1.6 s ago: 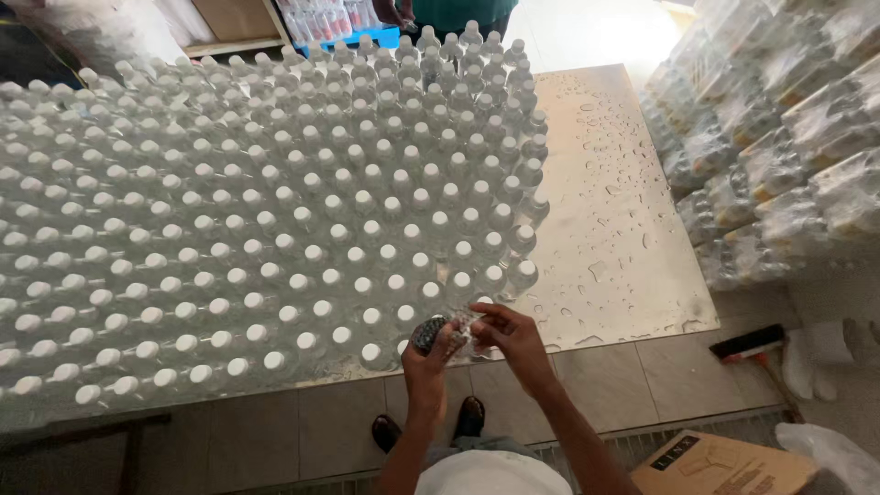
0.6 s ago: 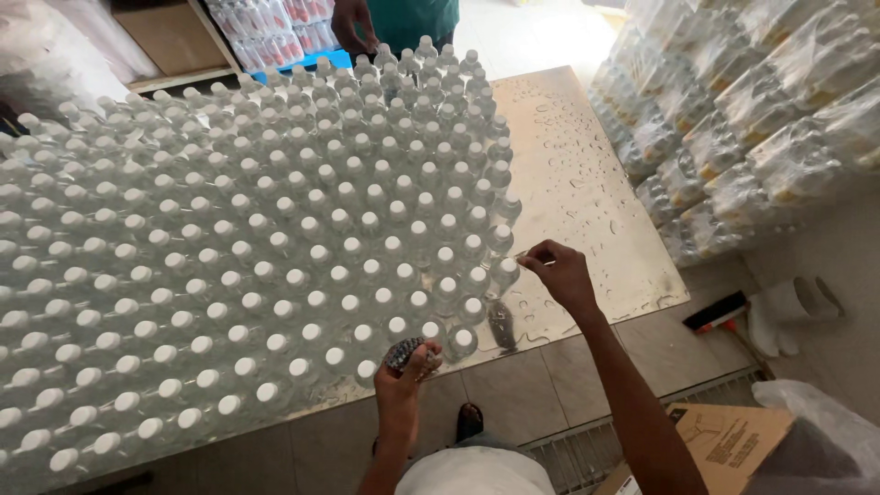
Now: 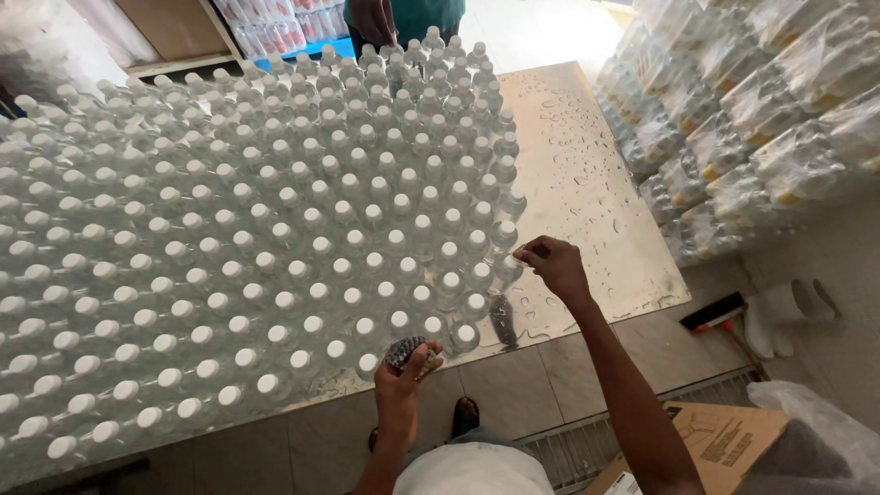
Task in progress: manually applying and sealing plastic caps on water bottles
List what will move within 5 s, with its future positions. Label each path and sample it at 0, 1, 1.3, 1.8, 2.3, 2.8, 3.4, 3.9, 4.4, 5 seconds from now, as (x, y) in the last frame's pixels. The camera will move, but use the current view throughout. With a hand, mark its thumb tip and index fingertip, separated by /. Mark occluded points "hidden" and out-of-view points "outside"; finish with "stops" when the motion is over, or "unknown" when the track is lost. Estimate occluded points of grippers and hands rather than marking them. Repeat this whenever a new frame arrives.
bundle of printed plastic cap seals: (404, 352) (402, 354) (401, 352) (404, 348) (409, 349) (420, 350) (432, 351) (435, 362) (406, 360) (389, 363)
left hand: (423, 349)/(429, 344) (420, 352)/(427, 347) (418, 349)/(428, 347) (422, 344)/(428, 342) (426, 347)/(435, 343) (438, 344)/(447, 344) (453, 344)/(450, 338) (453, 362)/(458, 348) (433, 355)/(434, 353) (419, 356)/(416, 353)
right hand: (514, 253)/(523, 257) (513, 246)/(525, 257) (502, 258)/(515, 264) (500, 266)/(513, 256) (510, 266)/(513, 259) (505, 277)/(506, 259) (488, 327)/(483, 319) (464, 349)/(461, 348) (445, 346)/(447, 349) (428, 352)/(433, 347)

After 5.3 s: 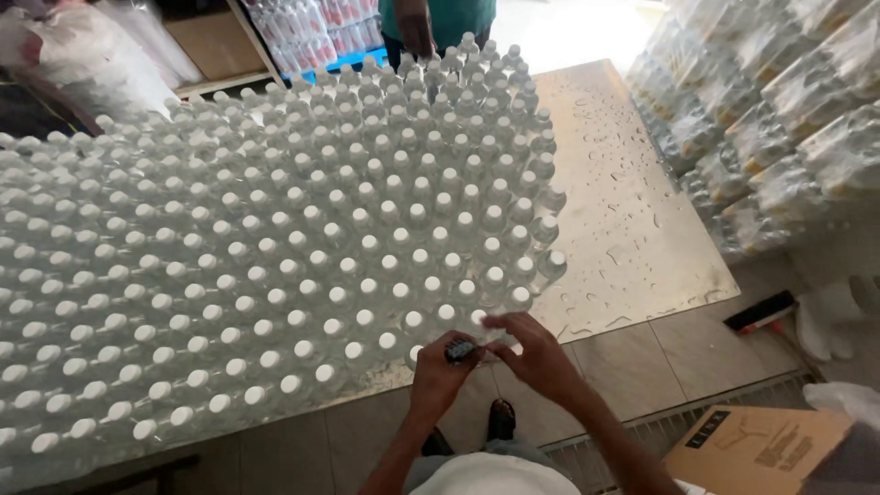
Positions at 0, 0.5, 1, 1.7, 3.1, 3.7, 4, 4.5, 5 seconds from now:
bundle of printed plastic cap seals: (459, 352) (459, 362) (463, 369) (452, 369) (438, 368) (432, 376) (421, 388) (422, 384) (510, 349)
clear plastic cap seal: (490, 342) (517, 349) (525, 292) (525, 288) (523, 294) (524, 286) stops
clear plastic cap seal: hidden hidden hidden hidden hidden hidden hidden (467, 371) (540, 345)
left hand: (483, 351)/(475, 347) (488, 364)/(480, 359) (493, 373)/(485, 369) (481, 370)/(472, 368) (465, 368)/(462, 364) (457, 380)/(458, 379) (449, 395)/(450, 389) (445, 385)/(449, 376) (541, 346)/(535, 343)
right hand: (490, 349)/(484, 324) (538, 346)/(539, 344) (528, 289)/(534, 288) (525, 281)/(524, 280) (512, 310)/(532, 276) (455, 395)/(458, 383) (446, 396)/(446, 393) (479, 382)/(479, 363) (537, 347)/(545, 348)

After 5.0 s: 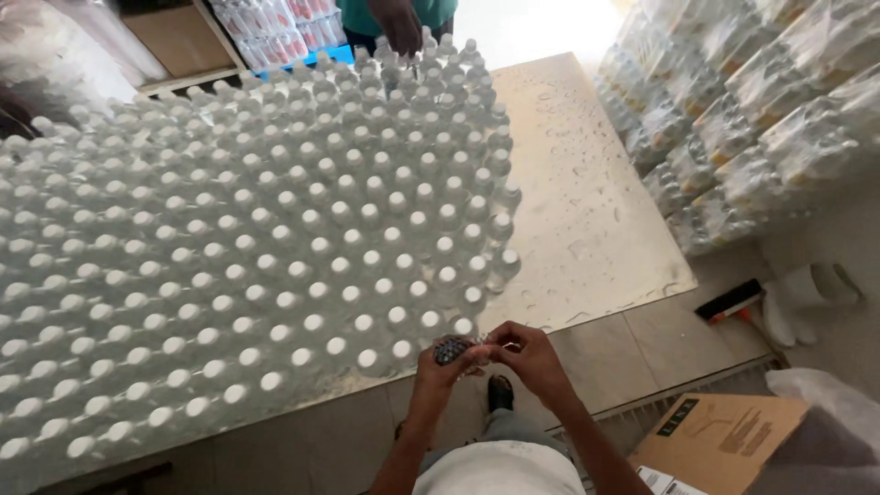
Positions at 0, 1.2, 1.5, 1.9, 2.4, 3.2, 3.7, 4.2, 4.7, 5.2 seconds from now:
bundle of printed plastic cap seals: (451, 351) (479, 308) (487, 303) (494, 308) (487, 344) (463, 344) (461, 343) (448, 351) stops
clear plastic cap seal: (481, 346) (537, 250) (518, 286) (519, 303) (518, 335) (496, 335) (494, 333) (482, 337) stops
left hand: (480, 348)/(478, 344) (508, 301)/(509, 294) (516, 294)/(511, 285) (517, 302)/(513, 296) (514, 340)/(511, 338) (488, 339)/(486, 338) (485, 339)/(484, 339) (472, 349)/(471, 345) stops
right hand: (477, 349)/(487, 349) (541, 249)/(533, 249) (527, 284)/(514, 281) (524, 294)/(525, 258) (538, 284)/(541, 251) (503, 266)/(507, 244) (503, 266)/(505, 245) (492, 310)/(502, 285) (471, 303)/(477, 281) (469, 308)/(476, 282)

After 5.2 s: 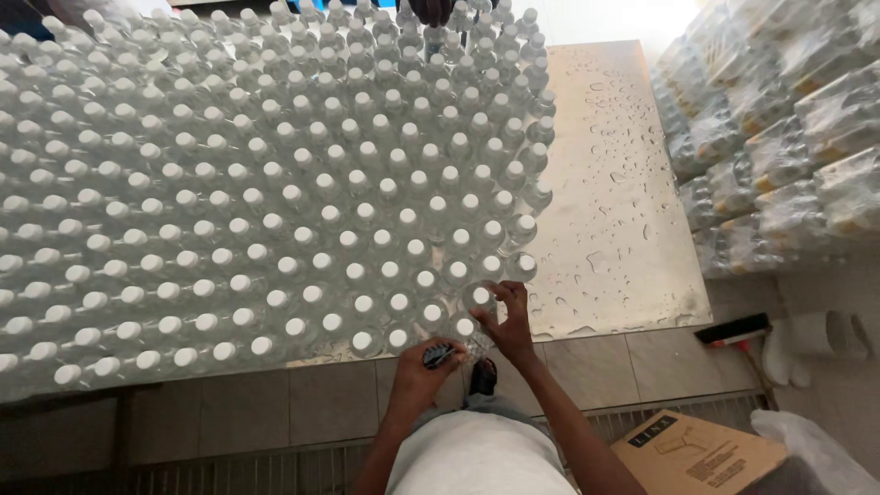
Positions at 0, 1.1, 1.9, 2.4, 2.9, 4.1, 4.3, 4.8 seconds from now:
clear plastic cap seal: (474, 348) (466, 351) (466, 330) stops
right hand: (472, 311)/(484, 285) (474, 358)/(471, 326) (469, 331)/(473, 324) (473, 326)/(481, 319) (474, 328)/(483, 320) (470, 336)/(477, 317) stops

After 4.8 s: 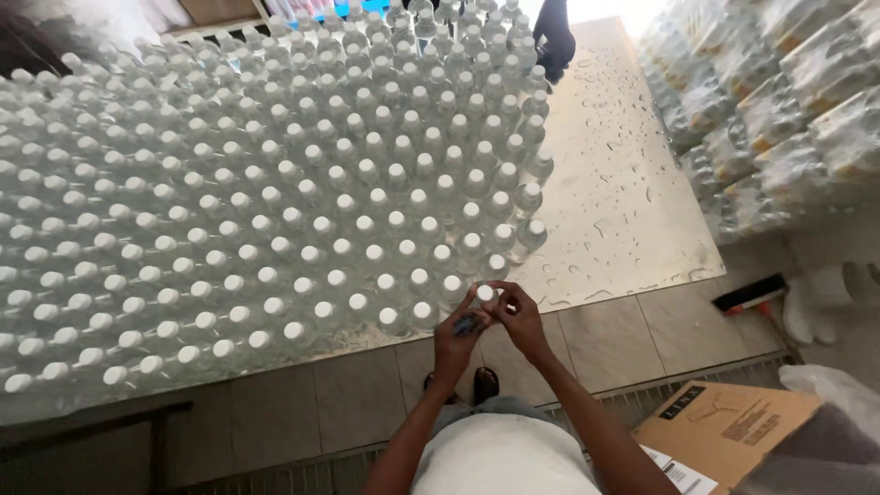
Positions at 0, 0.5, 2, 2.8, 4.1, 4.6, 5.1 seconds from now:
bundle of printed plastic cap seals: (466, 325) (460, 339) (389, 343) (362, 339) (413, 333) (422, 314) (424, 313)
clear plastic cap seal: hidden hidden (427, 330) (408, 331) (448, 285) stops
left hand: (492, 320)/(488, 316) (488, 329)/(479, 316) (418, 341)/(415, 337) (392, 335)/(387, 334) (442, 330)/(433, 327) (448, 316)/(442, 311) (449, 313)/(443, 305)
right hand: (486, 304)/(492, 285) (513, 309)/(508, 303) (434, 339)/(432, 332) (424, 328)/(431, 331) (444, 287)/(453, 280) (440, 270)/(451, 270) (447, 292)/(451, 273)

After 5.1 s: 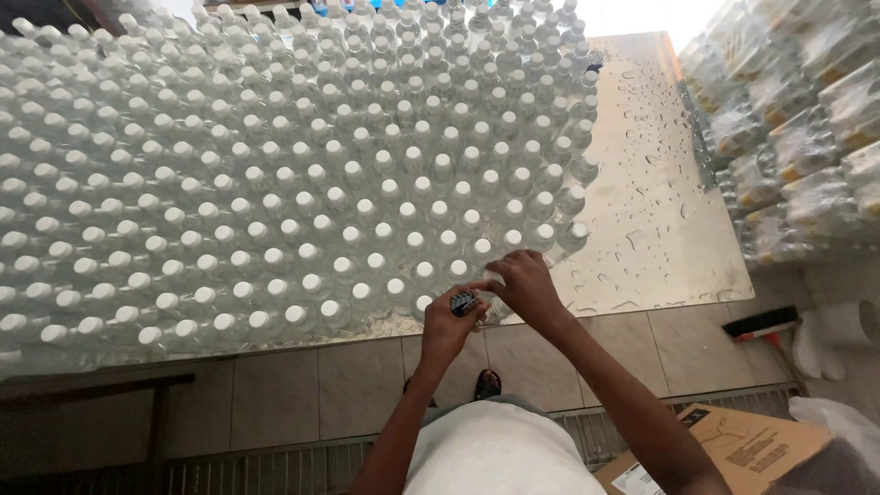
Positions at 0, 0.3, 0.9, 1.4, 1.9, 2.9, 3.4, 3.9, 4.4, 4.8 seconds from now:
bundle of printed plastic cap seals: (463, 302) (461, 304) (454, 302) (444, 305) (440, 310) (428, 307) (431, 309) (432, 317) (416, 329) (424, 322)
clear plastic cap seal: hidden hidden hidden hidden hidden (465, 307) (468, 310) (465, 324) (459, 304) (454, 304)
left hand: (489, 305)/(483, 297) (487, 306)/(481, 295) (479, 306)/(474, 299) (472, 305)/(467, 299) (470, 316)/(460, 309) (456, 306)/(450, 307) (461, 314)/(453, 312) (462, 325)/(451, 316) (448, 326)/(437, 323) (451, 319)/(445, 306)
right hand: (483, 285)/(487, 268) (484, 288)/(483, 269) (486, 292)/(483, 264) (487, 302)/(478, 261) (454, 319)/(458, 310) (476, 305)/(475, 290) (475, 319)/(465, 300) (473, 330)/(467, 325) (459, 306)/(468, 298) (463, 302)/(464, 300)

